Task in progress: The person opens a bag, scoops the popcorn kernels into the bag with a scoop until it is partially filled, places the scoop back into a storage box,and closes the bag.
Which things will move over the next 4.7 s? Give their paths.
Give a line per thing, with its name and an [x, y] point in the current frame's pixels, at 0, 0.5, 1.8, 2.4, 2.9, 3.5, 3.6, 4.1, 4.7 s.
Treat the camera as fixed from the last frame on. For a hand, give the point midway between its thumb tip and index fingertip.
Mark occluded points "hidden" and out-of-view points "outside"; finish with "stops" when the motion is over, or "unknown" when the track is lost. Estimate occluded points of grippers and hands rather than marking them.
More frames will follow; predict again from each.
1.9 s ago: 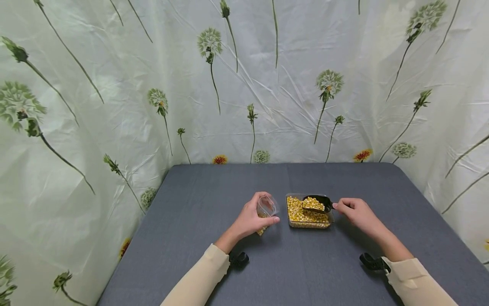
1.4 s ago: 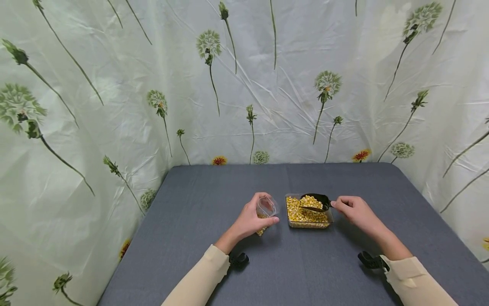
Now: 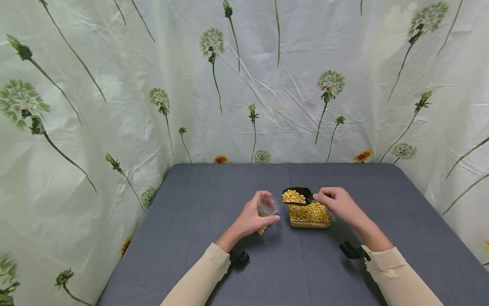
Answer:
black plastic scoop: [302, 197] [292, 197] [284, 204] stops
right hand: [319, 202] [308, 201] [298, 206] stops

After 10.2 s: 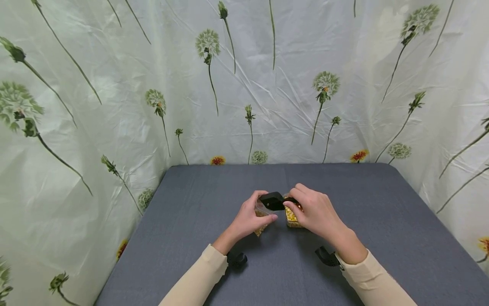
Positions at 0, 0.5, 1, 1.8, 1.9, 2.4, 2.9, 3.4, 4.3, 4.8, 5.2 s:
black plastic scoop: [277, 201] [276, 202] [277, 203] [293, 199] [296, 199] [314, 203] [322, 202] [325, 205] [319, 208] [309, 209] [314, 209]
right hand: [285, 207] [284, 207] [286, 208] [304, 205] [307, 204] [323, 207] [328, 203] [329, 201] [324, 204] [317, 209] [328, 211]

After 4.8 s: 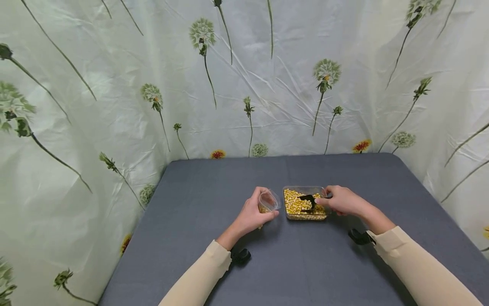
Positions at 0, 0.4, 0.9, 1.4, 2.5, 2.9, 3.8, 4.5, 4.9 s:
black plastic scoop: [310, 202] [315, 203] [318, 204] [321, 207] [323, 207] [323, 203] [320, 199] [313, 193] [303, 194]
right hand: [318, 203] [329, 205] [332, 207] [335, 210] [337, 215] [335, 212] [332, 206] [324, 200] [315, 199]

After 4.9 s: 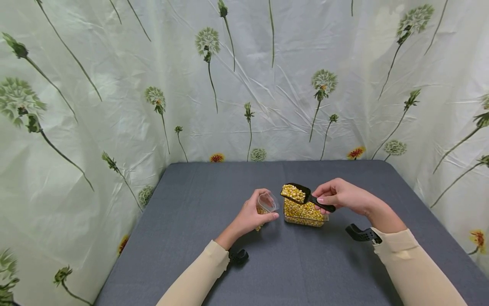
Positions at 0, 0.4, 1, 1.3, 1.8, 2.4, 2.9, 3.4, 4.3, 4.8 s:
black plastic scoop: [302, 196] [292, 199] [283, 203] [281, 203] stops
right hand: [313, 201] [304, 205] [294, 207] [292, 206] [292, 204] [290, 202] stops

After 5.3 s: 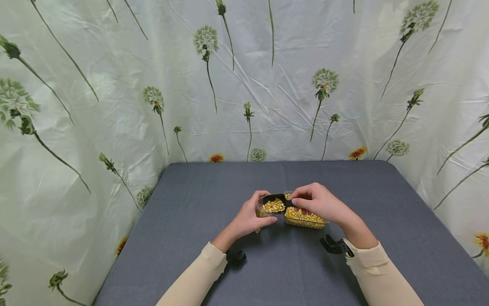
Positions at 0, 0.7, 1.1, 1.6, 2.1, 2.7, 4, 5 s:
black plastic scoop: [278, 203] [279, 202] [279, 203] [277, 202] [275, 201] [275, 200] [295, 190] [316, 197]
right hand: [288, 204] [289, 203] [289, 203] [285, 200] [283, 200] [284, 199] [306, 189] [318, 192]

